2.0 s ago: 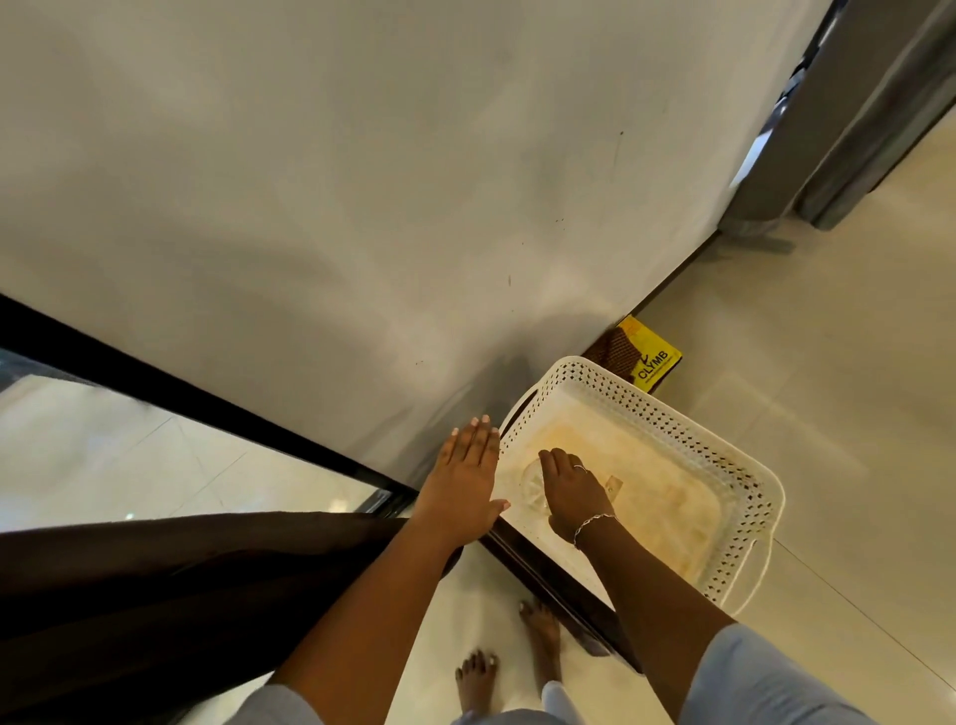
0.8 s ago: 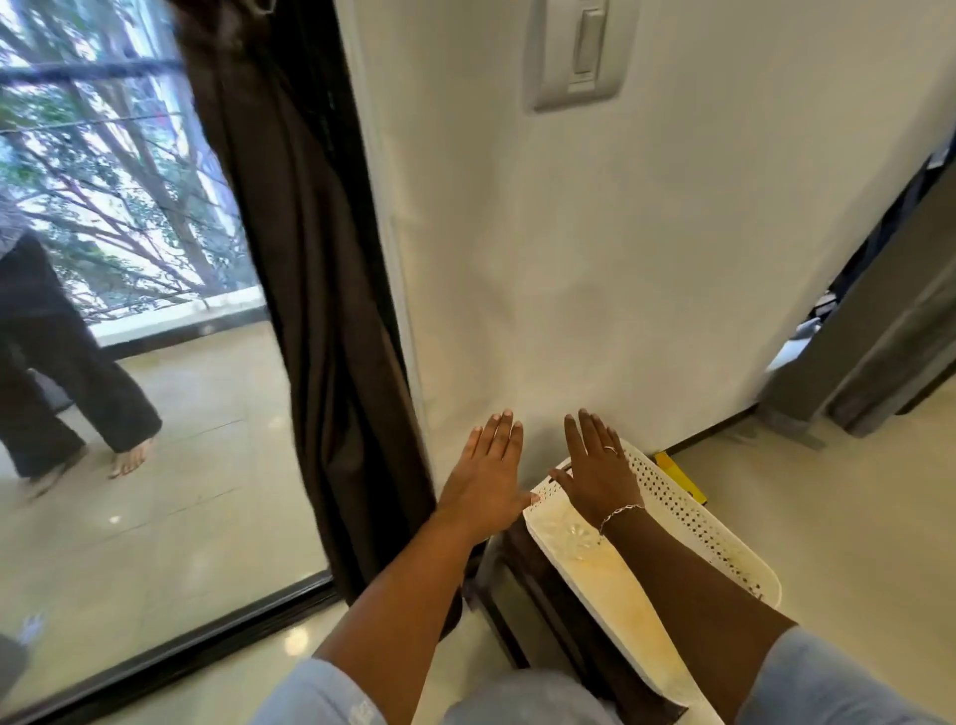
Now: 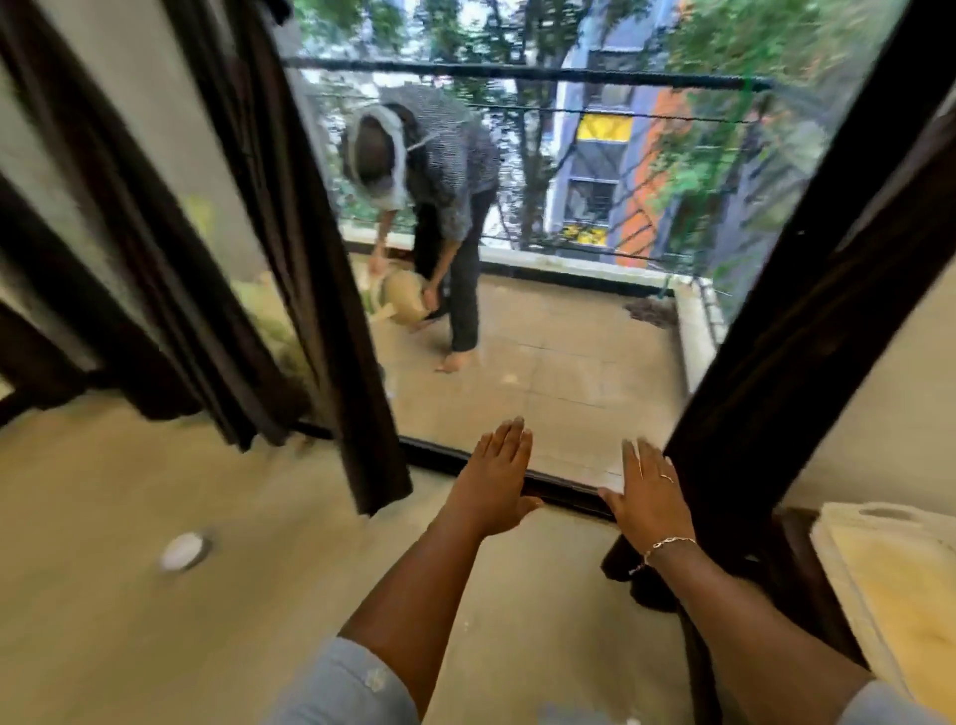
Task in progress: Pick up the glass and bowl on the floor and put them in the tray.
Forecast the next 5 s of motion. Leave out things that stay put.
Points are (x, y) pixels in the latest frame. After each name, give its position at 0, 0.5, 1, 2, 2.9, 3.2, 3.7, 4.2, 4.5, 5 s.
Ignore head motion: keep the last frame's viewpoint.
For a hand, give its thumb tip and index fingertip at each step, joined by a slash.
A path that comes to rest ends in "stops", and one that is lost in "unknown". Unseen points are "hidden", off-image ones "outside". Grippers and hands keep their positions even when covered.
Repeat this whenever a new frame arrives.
small white bowl: (184, 552) (184, 552) (184, 552) (184, 552) (184, 552) (184, 552) (182, 551) (168, 514) (128, 435) (34, 301)
left hand: (541, 492)/(528, 422) (318, 512)/(285, 457) (185, 455)/(138, 420) outside (77, 501)/(55, 493) (132, 519)/(115, 522) (154, 527)/(160, 553) (139, 488)/(156, 508) (93, 414)/(117, 435) outside/(4, 294)
right hand: (600, 480)/(629, 433) (372, 480)/(385, 432) (236, 416)/(244, 377) (56, 438)/(79, 406) (132, 479)/(138, 479) (178, 509)/(174, 511) (194, 542)/(205, 535) (193, 505)/(194, 506) (154, 431)/(142, 423) (51, 322)/(69, 303)

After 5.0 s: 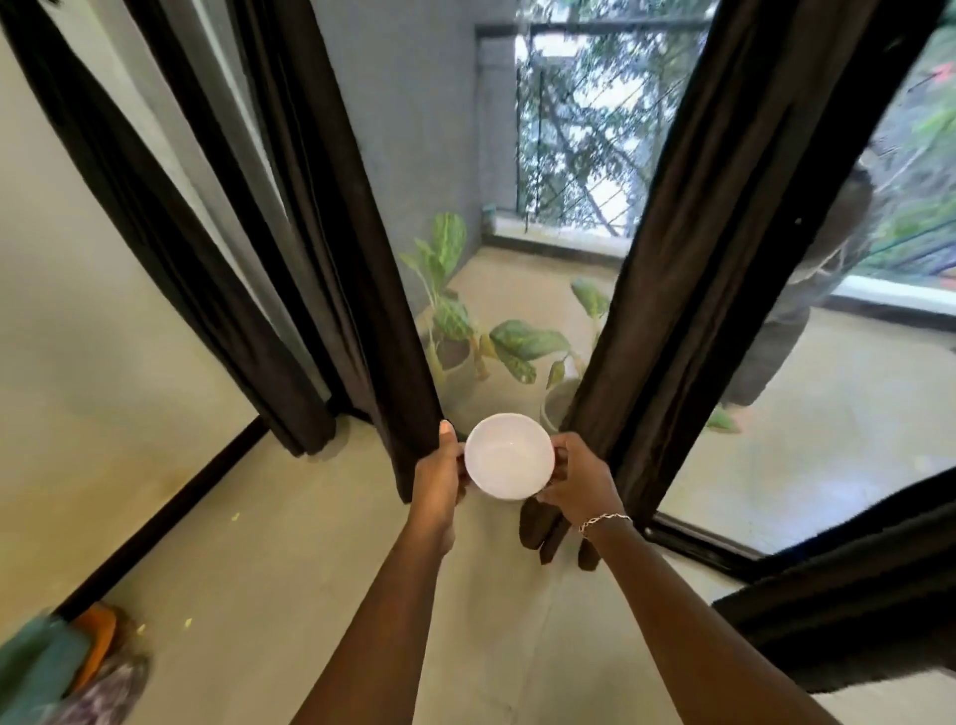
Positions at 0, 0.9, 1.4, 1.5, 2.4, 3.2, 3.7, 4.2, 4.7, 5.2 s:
small white bowl: (509, 456) outside hidden hidden hidden hidden outside outside stops
left hand: (448, 423)/(481, 449) outside unknown
right hand: (538, 493)/(546, 452) outside unknown

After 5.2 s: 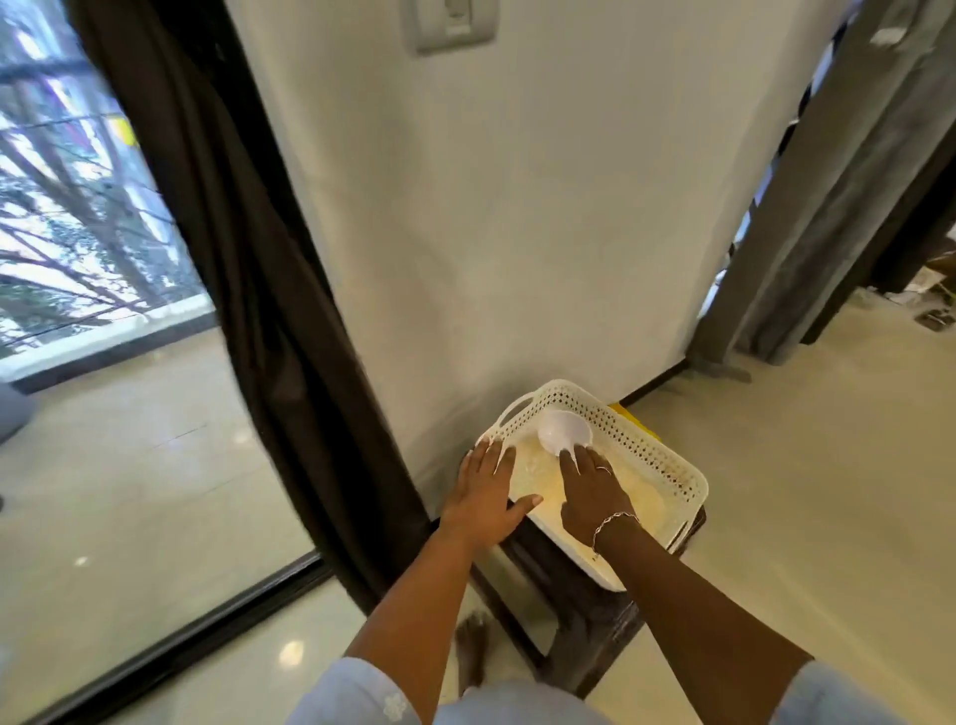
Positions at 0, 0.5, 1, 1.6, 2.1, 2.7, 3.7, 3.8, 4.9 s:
clear drinking glass: outside outside outside outside outside outside outside outside (476, 591)
left hand: (548, 490)/(509, 441) (345, 686)/(303, 610) outside outside outside outside outside outside (401, 563)/(457, 602)
right hand: (564, 496)/(565, 441) (397, 650)/(387, 567) outside outside outside outside outside outside (457, 683)/(485, 563)

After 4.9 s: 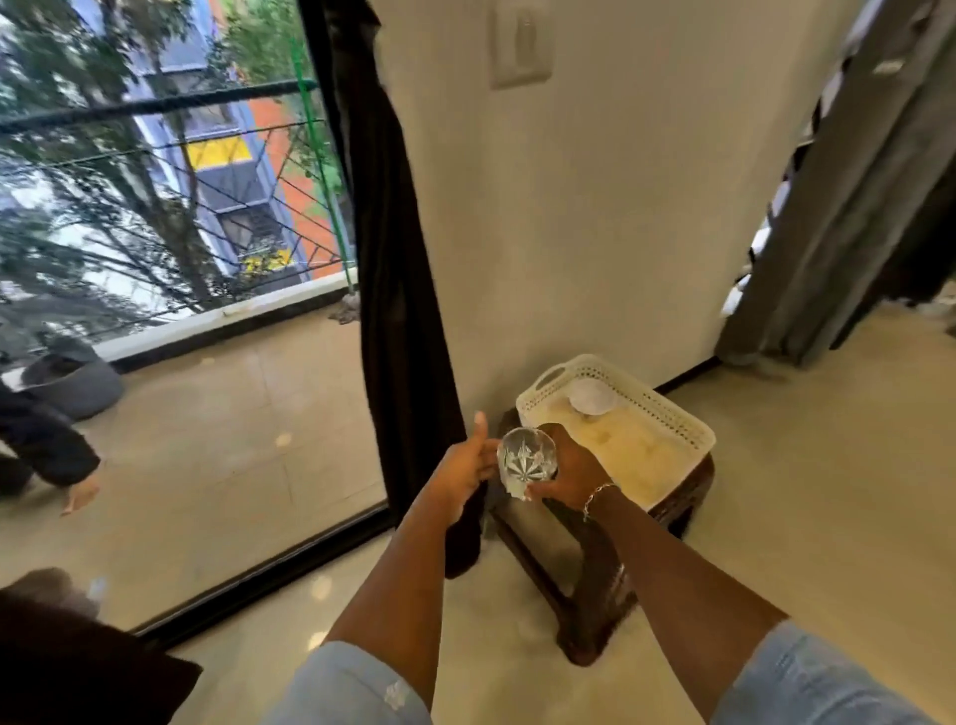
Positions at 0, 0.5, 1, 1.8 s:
clear drinking glass: (527, 462) (621, 413) (606, 402) (599, 426)
left hand: (483, 419)/(518, 450) (585, 367)/(602, 409) (602, 376)/(590, 395) (601, 429)/(595, 415)
right hand: (518, 498)/(535, 438) (610, 443)/(631, 399) (599, 430)/(618, 395) (598, 440)/(613, 414)

